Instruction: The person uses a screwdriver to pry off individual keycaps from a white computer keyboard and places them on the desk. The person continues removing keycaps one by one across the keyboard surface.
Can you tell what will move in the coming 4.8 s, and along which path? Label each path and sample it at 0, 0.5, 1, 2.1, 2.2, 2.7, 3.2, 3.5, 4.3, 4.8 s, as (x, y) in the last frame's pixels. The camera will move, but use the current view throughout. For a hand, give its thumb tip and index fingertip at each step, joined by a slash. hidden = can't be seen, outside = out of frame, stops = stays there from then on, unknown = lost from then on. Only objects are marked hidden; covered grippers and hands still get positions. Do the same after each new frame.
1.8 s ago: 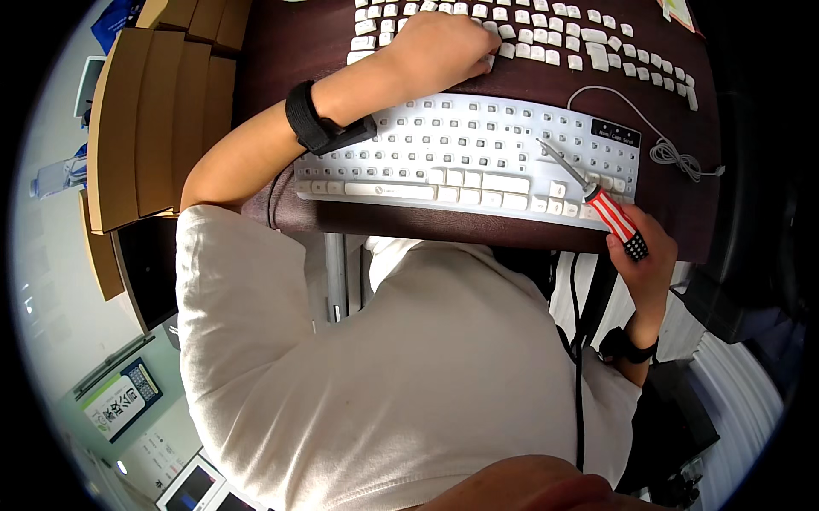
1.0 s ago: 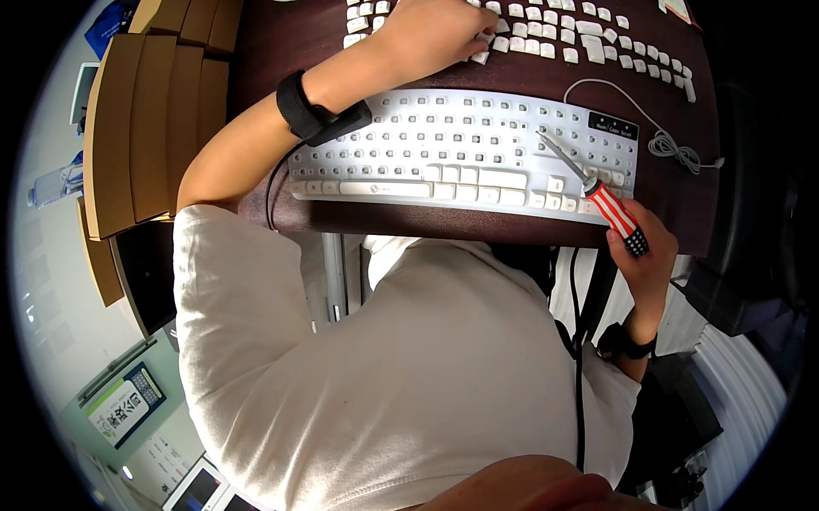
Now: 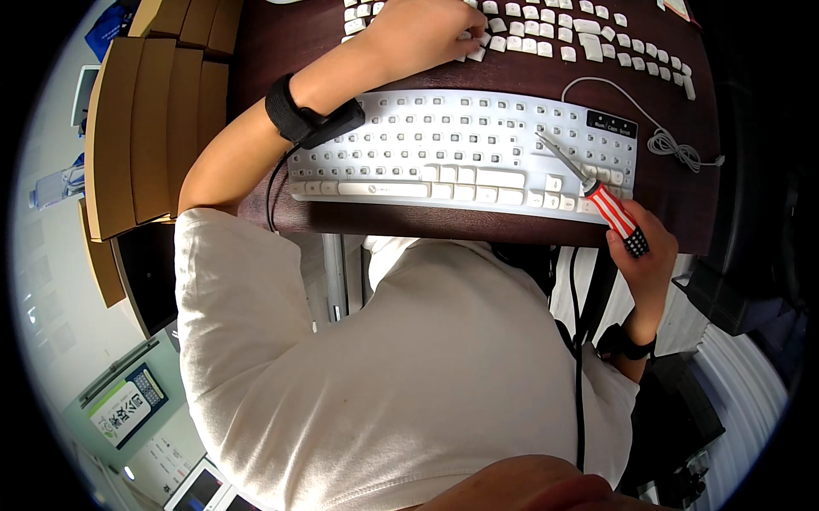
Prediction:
screwdriver with stars-and-stripes handle: (599, 194) (600, 193) (599, 193) (603, 194) (604, 195) (577, 202) (511, 199) (483, 199) (488, 190) (534, 213)
left hand: (471, 41)/(474, 33) (473, 51)/(476, 43) (461, 53)/(464, 38) (483, 60)/(476, 43) (482, 61)/(477, 43) (412, 175)/(416, 149) (436, 185)/(438, 157) (441, 184)/(440, 159) (440, 176)/(438, 157) (439, 180)/(430, 166)
right hand: (610, 230)/(624, 201) (612, 229)/(627, 199) (611, 230)/(625, 199) (615, 231)/(629, 204) (615, 231)/(629, 204) (606, 237)/(609, 198) (571, 231)/(552, 187) (545, 229)/(526, 190) (549, 222)/(524, 176) (561, 249)/(565, 210)

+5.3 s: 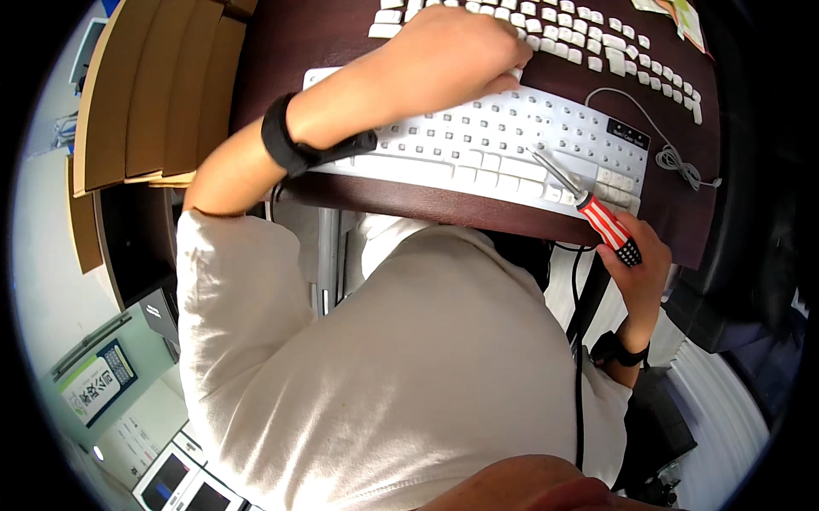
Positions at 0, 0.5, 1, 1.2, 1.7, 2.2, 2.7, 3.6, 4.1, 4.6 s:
screwdriver with stars-and-stripes handle: (590, 207) (601, 213) (602, 215) (602, 216) (603, 216) (593, 216) (555, 204) (564, 206) (619, 195) (622, 202)
small white keycap: (516, 75) (525, 59) stops
small white keycap: (472, 158) (472, 158) (472, 158) (472, 158) (472, 158) (472, 158) (476, 161) (476, 157) (548, 78) (545, 63)
left hand: (510, 81)/(507, 62) (525, 64)/(525, 51) (524, 57)/(529, 43) (534, 52)/(521, 43) (531, 51)/(526, 41) (471, 142)/(480, 120) (463, 165)/(472, 147) (476, 169)/(476, 148) (541, 82)/(540, 67) (541, 65)/(537, 52)
right hand: (597, 247)/(618, 215) (605, 253)/(626, 225) (606, 251)/(627, 226) (608, 253)/(627, 226) (607, 253)/(626, 227) (614, 253)/(625, 218) (595, 245)/(590, 204) (586, 241)/(593, 205) (622, 230)/(640, 204) (626, 236)/(645, 213)

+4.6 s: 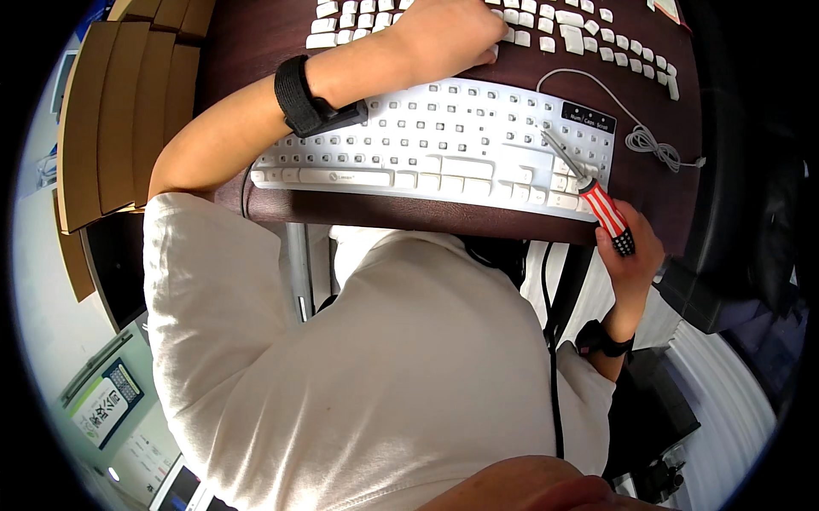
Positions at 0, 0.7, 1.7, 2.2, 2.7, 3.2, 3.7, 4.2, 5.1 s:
screwdriver with stars-and-stripes handle: (591, 192) (586, 211) (498, 206) (535, 210) (579, 195) (587, 203) (586, 202) (585, 200) (579, 197)
small white keycap: (430, 164) (430, 164) (436, 161) (440, 161) (501, 68) (508, 58) (509, 55) stops
left hand: (490, 53)/(486, 40) (465, 105)/(467, 82) (434, 169)/(437, 151) (436, 169)/(438, 153) (493, 69)/(492, 57) (507, 55)/(507, 42) (507, 53)/(507, 40) (507, 45)/(497, 30) (471, 179)/(475, 156)
right hand: (597, 228)/(617, 202) (604, 248)/(616, 215) (547, 252)/(534, 203) (556, 245)/(565, 211) (590, 232)/(608, 205) (595, 238)/(614, 210) (595, 238)/(613, 209) (595, 238)/(612, 211) (615, 233)/(609, 193)

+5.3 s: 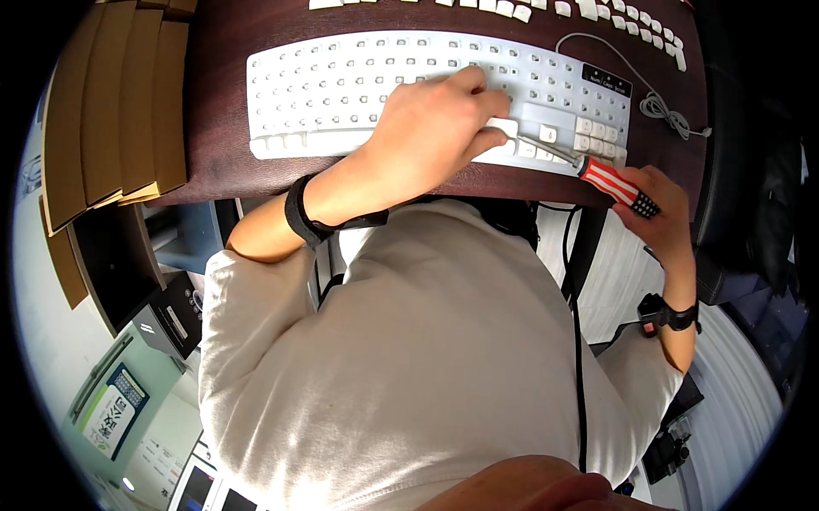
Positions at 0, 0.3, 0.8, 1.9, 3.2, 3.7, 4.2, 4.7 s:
screwdriver with stars-and-stripes handle: (591, 171) (577, 178) (620, 176) (626, 164) (668, 104) (636, 177) (619, 186) (619, 170)
long white Shift keycap: (496, 126) (495, 127) (498, 105) (553, 21) stops
small white keycap: (548, 133) (548, 133) (548, 133) (548, 133) (548, 133) (548, 133) (549, 149) (546, 148)
left hand: (497, 136)/(498, 113) (496, 135)/(497, 113) (504, 117)/(502, 91) (563, 28)/(560, 7) (413, 170)/(433, 122) (500, 165)/(514, 135) (535, 155)/(543, 138) (534, 156)/(539, 138)
right hand: (615, 207)/(619, 169) (595, 212)/(604, 176) (624, 208)/(639, 178) (629, 202)/(644, 172) (656, 136)/(673, 123) (655, 209)/(668, 180) (641, 215)/(652, 187) (644, 196)/(653, 169)

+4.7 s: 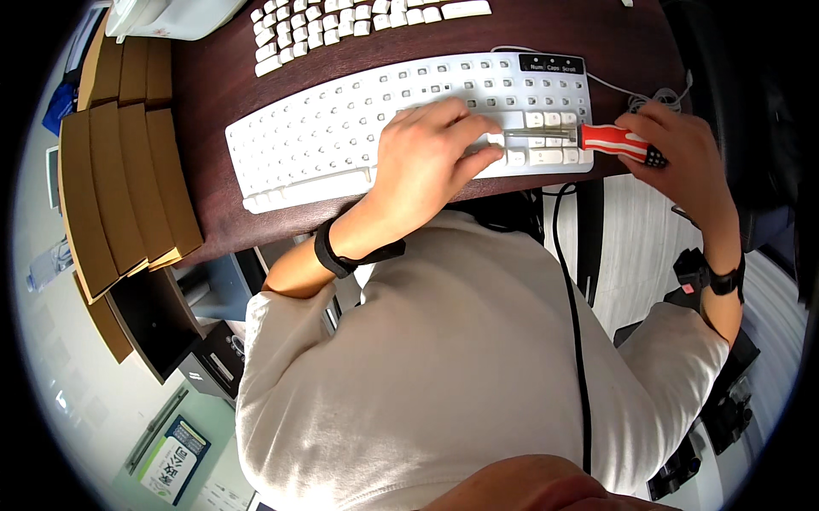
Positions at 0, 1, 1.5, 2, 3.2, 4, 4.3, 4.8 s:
screwdriver with stars-and-stripes handle: (590, 137) (639, 119) (638, 140) (639, 136) (617, 146) (609, 164) (608, 153) (605, 155)
small white keycap: (495, 139) (502, 37) (507, 19) (511, 5) stops
left hand: (491, 151)/(490, 132) (495, 45)/(487, 30) (511, 16)/(501, 3) (508, 7)/outside (521, 130)/(519, 110) (527, 130)/(519, 112) (519, 120)/(516, 102) (504, 96)/(512, 88)
right hand: (626, 157)/(624, 123) (649, 153)/(659, 124) (645, 169)/(658, 144) (646, 172)/(660, 145) (664, 178)/(666, 138) (637, 201)/(658, 187) (647, 192)/(660, 162) (649, 189)/(654, 155)

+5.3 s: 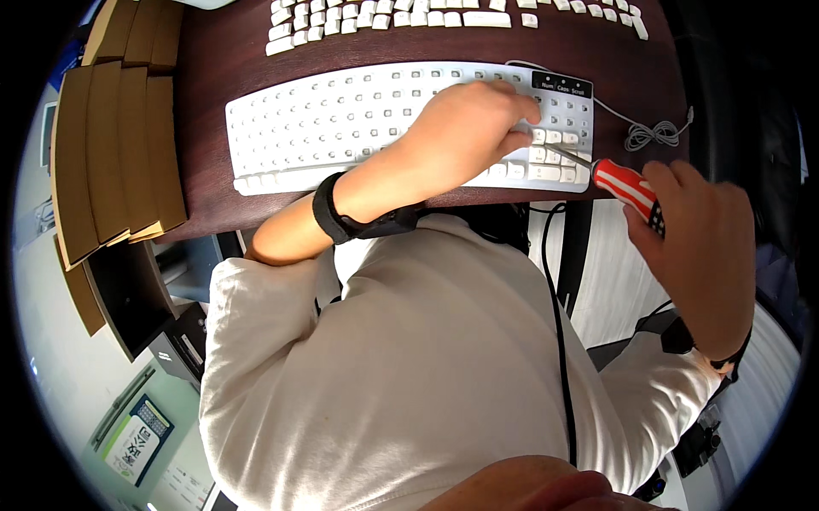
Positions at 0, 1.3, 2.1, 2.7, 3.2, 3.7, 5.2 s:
screwdriver with stars-and-stripes handle: (608, 176) (611, 188) (673, 126) (657, 124) (657, 126) (648, 131) (621, 177)
small white keycap: (537, 135) (545, 137) (555, 63) (559, 18) (557, 22) (557, 22) hidden
left hand: (525, 134)/(531, 118) (537, 141)/(537, 125) (560, 26)/(542, 15) (550, 14)/(533, 5) outside (513, 86)/(515, 63) (546, 126)/(549, 114)
right hand: (640, 207)/(657, 189) (630, 221)/(641, 197) (668, 151)/(671, 137) (656, 149)/(660, 134) (657, 152)/(661, 137) (651, 157)/(658, 140) (650, 209)/(669, 195)

